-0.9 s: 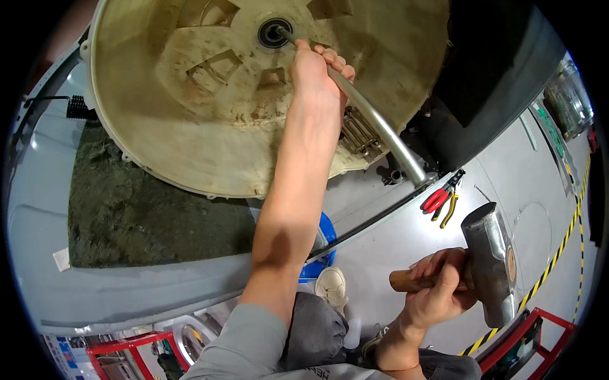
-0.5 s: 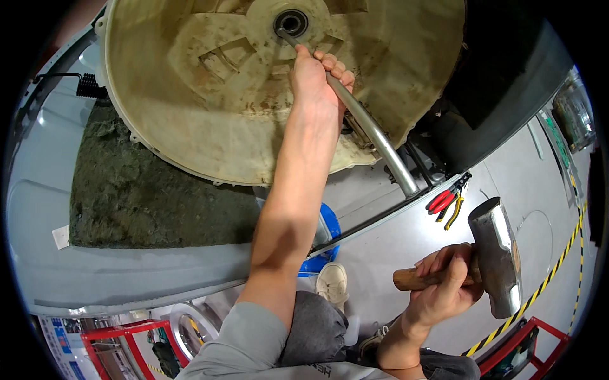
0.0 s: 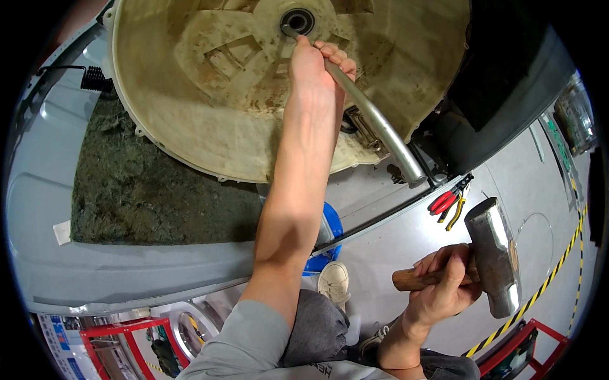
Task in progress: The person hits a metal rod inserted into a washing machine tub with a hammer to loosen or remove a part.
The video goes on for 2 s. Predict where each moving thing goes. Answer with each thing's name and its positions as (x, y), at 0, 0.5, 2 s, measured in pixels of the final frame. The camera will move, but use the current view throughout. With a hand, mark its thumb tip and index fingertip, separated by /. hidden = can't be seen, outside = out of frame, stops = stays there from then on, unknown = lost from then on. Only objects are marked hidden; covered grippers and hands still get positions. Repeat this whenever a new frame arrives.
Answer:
long steel rod: (363, 103) (383, 93) (386, 98)
sledgehammer with short wooden handle: (477, 266) (475, 290) (494, 281)
left hand: (299, 38)/(318, 45) (311, 31)/(336, 41) (323, 45)/(343, 54)
right hand: (460, 250)/(459, 252) (453, 252)/(441, 262) (477, 267)/(477, 266)

